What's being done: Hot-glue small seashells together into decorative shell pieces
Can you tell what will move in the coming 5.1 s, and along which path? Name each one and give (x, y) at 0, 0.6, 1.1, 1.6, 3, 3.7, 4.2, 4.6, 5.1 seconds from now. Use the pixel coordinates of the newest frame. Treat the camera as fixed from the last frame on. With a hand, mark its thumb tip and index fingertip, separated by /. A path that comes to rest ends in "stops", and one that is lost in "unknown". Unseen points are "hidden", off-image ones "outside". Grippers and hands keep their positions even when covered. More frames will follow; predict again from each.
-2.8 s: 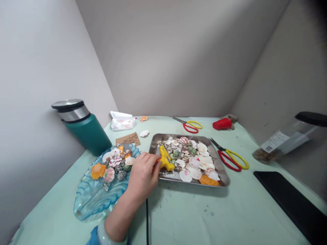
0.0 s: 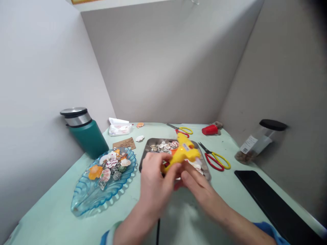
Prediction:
yellow hot glue gun: (182, 151) (191, 154) (195, 148) (189, 147) (195, 146) (193, 145) (187, 146) (163, 159) (172, 150)
small white seashell piece: hidden hidden (171, 153) (175, 156) (176, 162) (177, 162) (166, 155) (143, 144) (142, 145)
left hand: (173, 164)/(172, 159) (168, 168)/(170, 165) (172, 153)/(174, 152) (176, 154)/(175, 153) (176, 159)/(176, 159) (177, 162)/(180, 164) (169, 153)/(167, 152) (144, 143)/(143, 142) (146, 147)/(144, 142)
right hand: (181, 172)/(172, 162) (186, 162)/(185, 161) (187, 154)/(184, 157) (179, 155)/(179, 153) (183, 151)/(184, 147) (184, 152)/(183, 149) (179, 154)/(179, 151) (168, 169)/(166, 164) (171, 162)/(171, 157)

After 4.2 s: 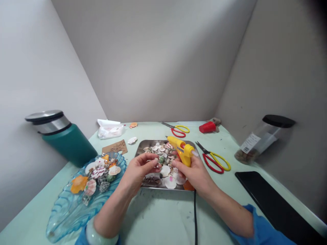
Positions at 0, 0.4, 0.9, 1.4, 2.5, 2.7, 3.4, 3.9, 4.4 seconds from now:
yellow hot glue gun: (182, 150) (156, 165) (166, 154) (179, 149) (179, 150) (179, 150) (179, 150) (183, 147) (183, 147)
small white seashell piece: (158, 162) (130, 151) (129, 152) (165, 161) (165, 165) (165, 165) (165, 166) (169, 157) (170, 157)
left hand: (161, 160)/(159, 158) (131, 151)/(130, 148) (133, 155)/(131, 148) (165, 166)/(171, 155) (163, 165)/(164, 165) (165, 164)/(164, 165) (165, 161)/(165, 165) (156, 168)/(159, 170) (156, 181)/(160, 182)
right hand: (173, 160)/(173, 155) (162, 176)/(160, 170) (165, 168)/(165, 162) (168, 159)/(170, 159) (167, 161)/(168, 154) (167, 161)/(167, 155) (167, 161)/(167, 155) (169, 155)/(171, 151) (170, 155)/(173, 152)

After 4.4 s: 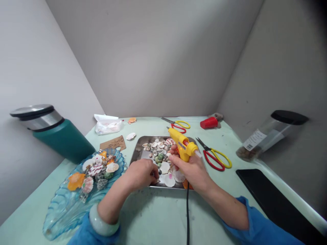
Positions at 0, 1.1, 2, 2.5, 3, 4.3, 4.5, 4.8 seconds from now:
yellow hot glue gun: (183, 145) (185, 145) (182, 148) (175, 165) (173, 169) stops
tiny gray-brown seashell: hidden (161, 157) (163, 159) (151, 151) stops
left hand: (154, 179)/(159, 180) (162, 157)/(160, 155) (164, 159)/(163, 160) (151, 150)/(149, 150) stops
right hand: (169, 154)/(172, 150) (171, 153)/(174, 150) (168, 154)/(171, 152) (173, 169)/(173, 169) (171, 171)/(172, 172) (170, 173)/(169, 171) (170, 173)/(169, 172) (170, 173)/(171, 173)

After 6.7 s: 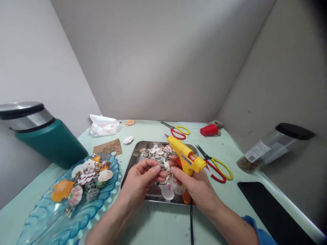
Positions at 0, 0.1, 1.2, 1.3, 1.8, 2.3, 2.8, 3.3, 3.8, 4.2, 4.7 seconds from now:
tiny gray-brown seashell: (161, 167) (163, 168) (162, 165) (162, 166) (165, 168) (166, 171) (165, 169) (166, 170) stops
left hand: (163, 168)/(160, 166) (165, 168)/(162, 167) (162, 166)/(159, 162) (163, 167)/(160, 163) (164, 170)/(164, 168) (166, 173)/(166, 170) (163, 171)/(166, 166) (163, 173)/(166, 168) (166, 175)/(168, 167) (166, 175)/(169, 170) (166, 175)/(166, 164)
right hand: (171, 166)/(171, 158) (172, 166)/(171, 158) (174, 165)/(174, 159) (174, 167)/(173, 160) (173, 167)/(174, 160) stops

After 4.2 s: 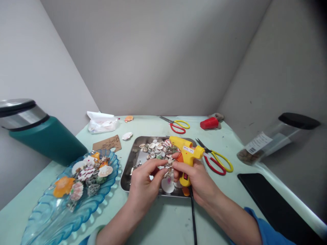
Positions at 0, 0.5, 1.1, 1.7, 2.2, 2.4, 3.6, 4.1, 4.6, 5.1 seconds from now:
yellow hot glue gun: (188, 152) (188, 151) (193, 151) (193, 151) (189, 152) (189, 152) (189, 157) (188, 155) (188, 157) (187, 159)
left hand: (165, 169)/(168, 164) (165, 169)/(165, 158) (157, 170)/(163, 171) (163, 163)/(159, 164) (164, 164)/(160, 162) (166, 167)/(162, 163) (165, 164)/(160, 163) (165, 165)/(161, 164) (163, 165)/(159, 161) (163, 163)/(163, 160)

